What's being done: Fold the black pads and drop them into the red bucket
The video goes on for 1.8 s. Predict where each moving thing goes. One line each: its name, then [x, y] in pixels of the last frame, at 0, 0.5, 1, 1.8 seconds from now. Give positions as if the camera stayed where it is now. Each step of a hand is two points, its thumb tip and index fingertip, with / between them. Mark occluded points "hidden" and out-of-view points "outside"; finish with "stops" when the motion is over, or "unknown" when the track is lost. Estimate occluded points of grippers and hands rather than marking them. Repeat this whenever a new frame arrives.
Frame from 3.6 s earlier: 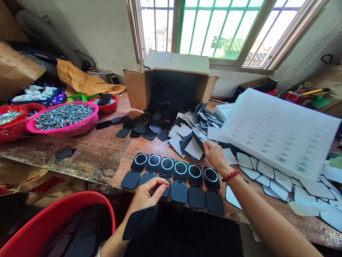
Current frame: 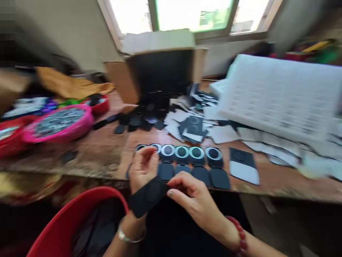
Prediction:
black hinged pad with white ring: [138, 152] [138, 152] [137, 161] [158, 198]
black adhesive cover strip: [148, 197] [122, 198] [137, 187] [179, 182]
left hand: [155, 153]/[152, 150] [128, 157]/[126, 153] [136, 163]/[125, 155] [155, 195]/[163, 188]
right hand: [165, 191]/[166, 191] [135, 199]/[131, 205] [152, 194]/[150, 196] [187, 174]/[194, 182]

